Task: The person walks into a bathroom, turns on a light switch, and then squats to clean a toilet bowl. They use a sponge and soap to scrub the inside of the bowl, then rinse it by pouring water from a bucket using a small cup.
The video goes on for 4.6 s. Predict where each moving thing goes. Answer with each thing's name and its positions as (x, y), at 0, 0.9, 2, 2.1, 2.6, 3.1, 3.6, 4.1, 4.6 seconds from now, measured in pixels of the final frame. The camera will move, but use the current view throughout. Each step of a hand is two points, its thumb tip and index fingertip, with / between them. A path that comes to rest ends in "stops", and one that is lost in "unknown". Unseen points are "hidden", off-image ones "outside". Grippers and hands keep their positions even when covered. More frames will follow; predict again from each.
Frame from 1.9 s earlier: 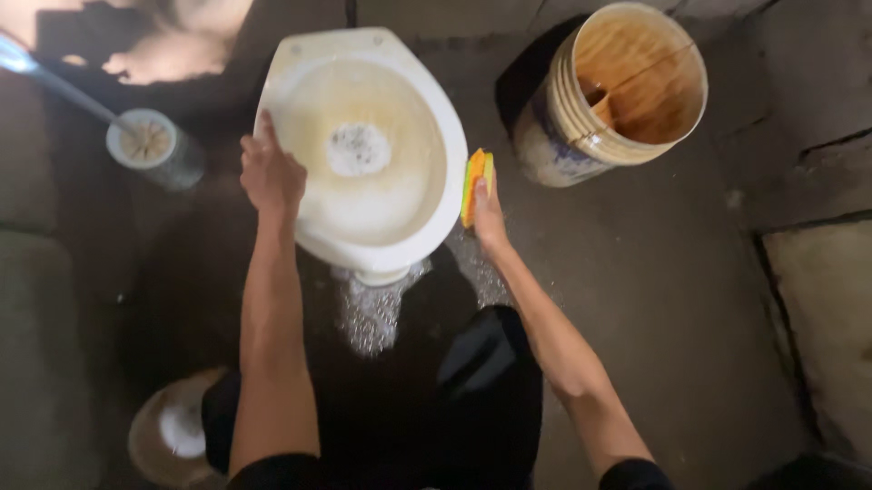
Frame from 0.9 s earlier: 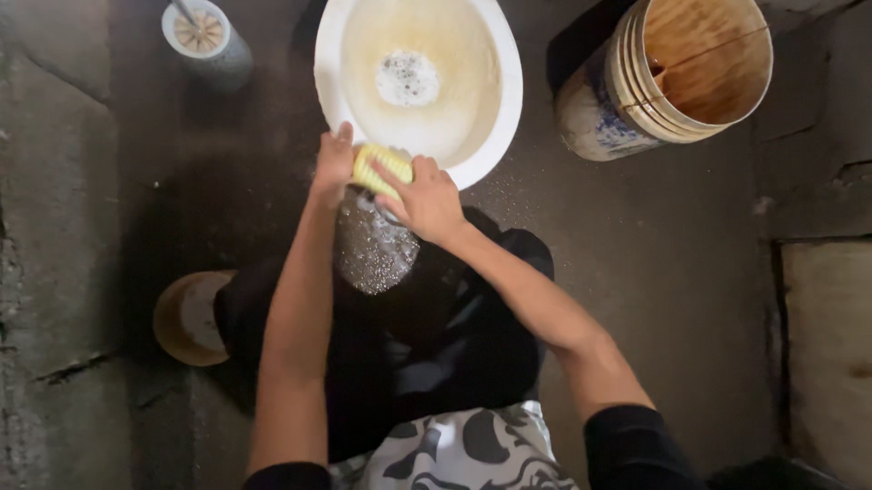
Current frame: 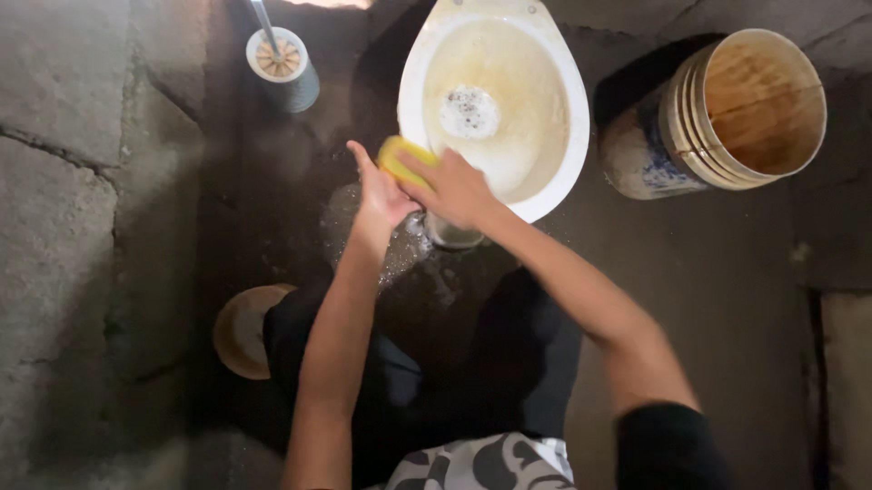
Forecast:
yellow-orange sponge: (406, 162) (389, 89) (423, 148) (423, 100) (472, 181) (454, 78) (490, 162) (335, 161) hidden
left hand: (345, 141)/(400, 146) (368, 130)/(376, 135) (425, 110)/(389, 95) (426, 110)/(390, 95) (425, 115)/(391, 98) (427, 113)/(392, 80) (426, 115)/(393, 77) (360, 216)/(367, 208) (258, 340)/(248, 336)
right hand: (412, 191)/(406, 161) (392, 117)/(388, 84) (419, 149)/(413, 126) (420, 107)/(439, 96) (465, 195)/(452, 157) (477, 73)/(463, 77) (494, 187)/(482, 160) (341, 180)/(334, 133) (287, 332)/(271, 316)

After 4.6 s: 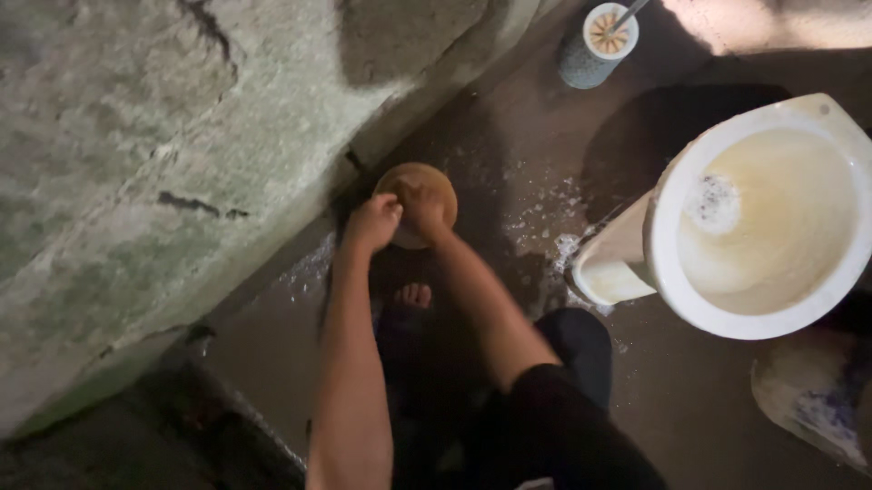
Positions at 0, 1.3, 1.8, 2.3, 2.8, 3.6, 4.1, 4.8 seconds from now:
yellow-orange sponge: hidden (850, 79) outside outside (812, 342) (834, 331) (806, 339) (771, 348)
left hand: (400, 210)/(393, 201) (702, 176)/(733, 113) (726, 159)/(767, 104) (732, 141)/(784, 90) (743, 241)/(772, 220) (765, 327)/(779, 282) (826, 298)/(811, 240) (802, 309)/(813, 243)
right hand: (406, 225)/(406, 204) (753, 130)/(798, 101) (820, 173)/(848, 142) (868, 209)/outside (783, 332)/(745, 315) (768, 323)/(741, 286) (819, 205)/(767, 208) (756, 330)/(730, 316)

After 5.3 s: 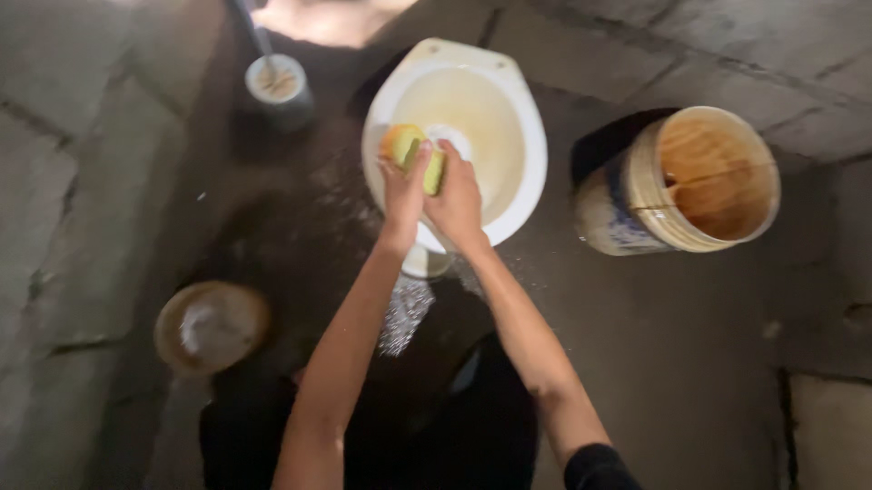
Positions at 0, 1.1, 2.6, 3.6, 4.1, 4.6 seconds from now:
yellow-orange sponge: (414, 155) (451, 264) (237, 312) stops
orange water dipper with handle: (666, 182) (666, 182) (666, 182) (666, 182) (643, 214) (716, 170)
left hand: (421, 155)/(388, 142) (432, 239)/(425, 228) (387, 197)/(375, 192) (679, 176)/(674, 176) (688, 146)/(688, 145) (701, 144)/(693, 142)
right hand: (417, 184)/(443, 138) (424, 220)/(433, 226) (414, 225)/(406, 218) (673, 208)/(667, 197) (615, 205)/(605, 206) (690, 190)/(696, 209)

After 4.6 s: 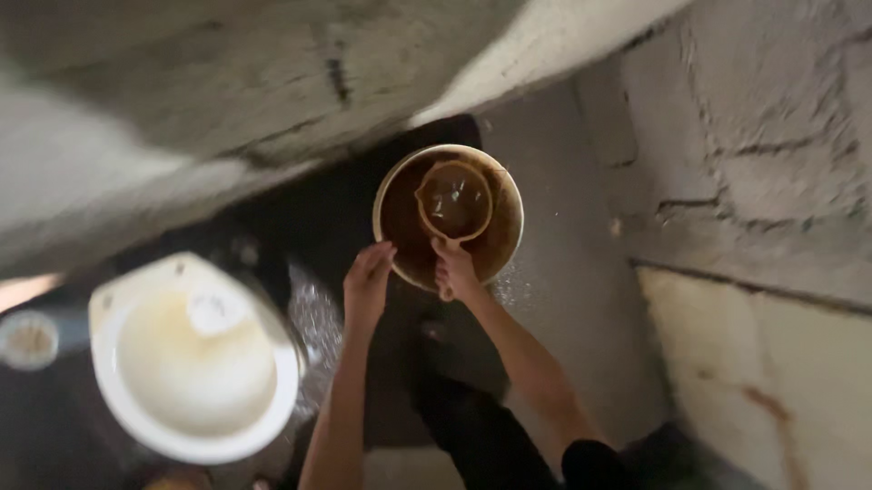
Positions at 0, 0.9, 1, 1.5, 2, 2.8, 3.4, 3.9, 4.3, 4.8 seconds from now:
orange water dipper with handle: (454, 200) outside outside (62, 449) (5, 405) (250, 344) (429, 197) (420, 216) (415, 202) (323, 381)
left hand: (388, 258)/(388, 246) (81, 479)/(71, 451) (82, 433)/(99, 393) (152, 379)/(161, 355) (124, 328)/(147, 310) (243, 361)/(245, 343) (386, 281)/(387, 271) (404, 288)/(395, 276) (424, 244)/(397, 263) (372, 388)/(294, 398)
right hand: (435, 241)/(447, 257) outside outside (221, 420)/(224, 400) (167, 387)/(188, 373) (358, 386)/(336, 363) (453, 224)/(452, 221) (443, 244)/(437, 232) (489, 211)/(491, 208) (356, 428)/(332, 437)

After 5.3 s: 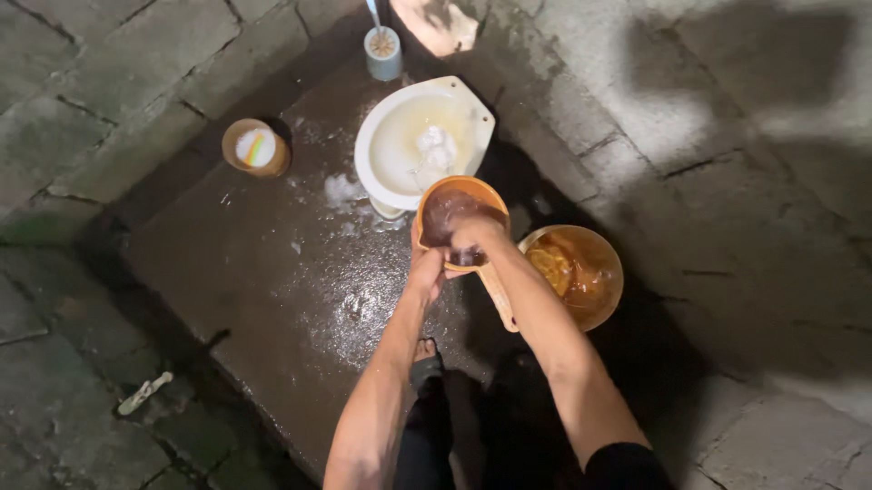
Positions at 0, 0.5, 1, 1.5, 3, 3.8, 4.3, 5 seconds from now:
orange water dipper with handle: (462, 223) (455, 230) (463, 218) (537, 253) (541, 210) (552, 263) (573, 246) (435, 172)
left hand: (452, 255)/(424, 213) (445, 264)/(417, 223) (449, 255)/(424, 210) (489, 240)/(505, 246) (506, 218)/(499, 220) (485, 240)/(477, 242) (424, 234)/(444, 217) (376, 183)/(393, 168)
right hand: (437, 229)/(434, 221) (441, 237)/(440, 228) (480, 246)/(503, 221) (531, 295)/(538, 301) (520, 249)/(522, 243) (541, 288)/(540, 285) (604, 288)/(594, 278) (460, 207)/(460, 195)

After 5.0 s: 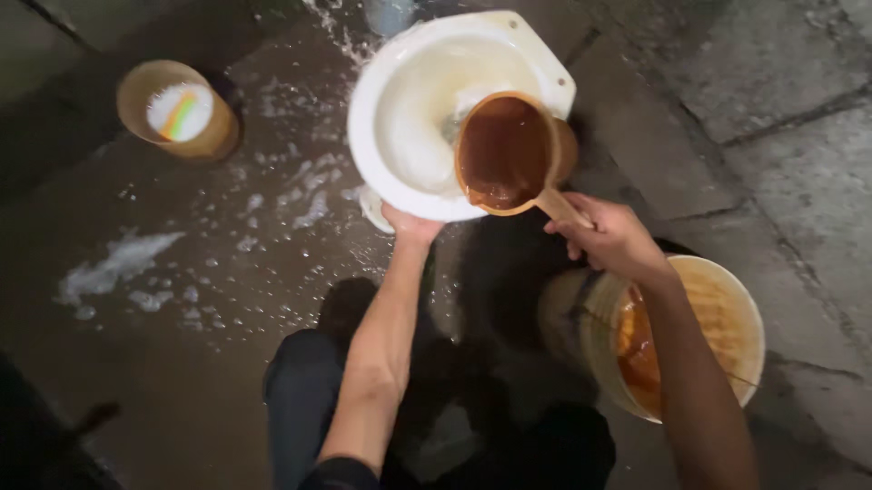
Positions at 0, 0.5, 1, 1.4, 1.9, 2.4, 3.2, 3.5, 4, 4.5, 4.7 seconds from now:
orange water dipper with handle: (511, 152) (411, 76) outside outside (640, 45) (699, 280) (616, 310) (647, 300) (701, 198) (636, 142) (709, 156)
left hand: (382, 174)/(409, 152) (364, 138)/(386, 134) (407, 37)/(402, 49) (510, 29)/(500, 32) (581, 169)/(585, 156) (504, 194)/(536, 170) (516, 265)/(515, 235) (578, 259)/(572, 243) (563, 143)/(573, 144) (513, 127)/(530, 126) (533, 136)/(544, 140)
right hand: (561, 220)/(552, 197) (442, 151)/(447, 127) (493, 61)/(493, 45) (578, 44)/(575, 18) (656, 153)/(664, 123) (703, 348)/(710, 347) (603, 334)/(599, 334) (689, 358)/(675, 350) (748, 305)/(745, 279) (678, 255)/(657, 260) (728, 296)/(698, 289)

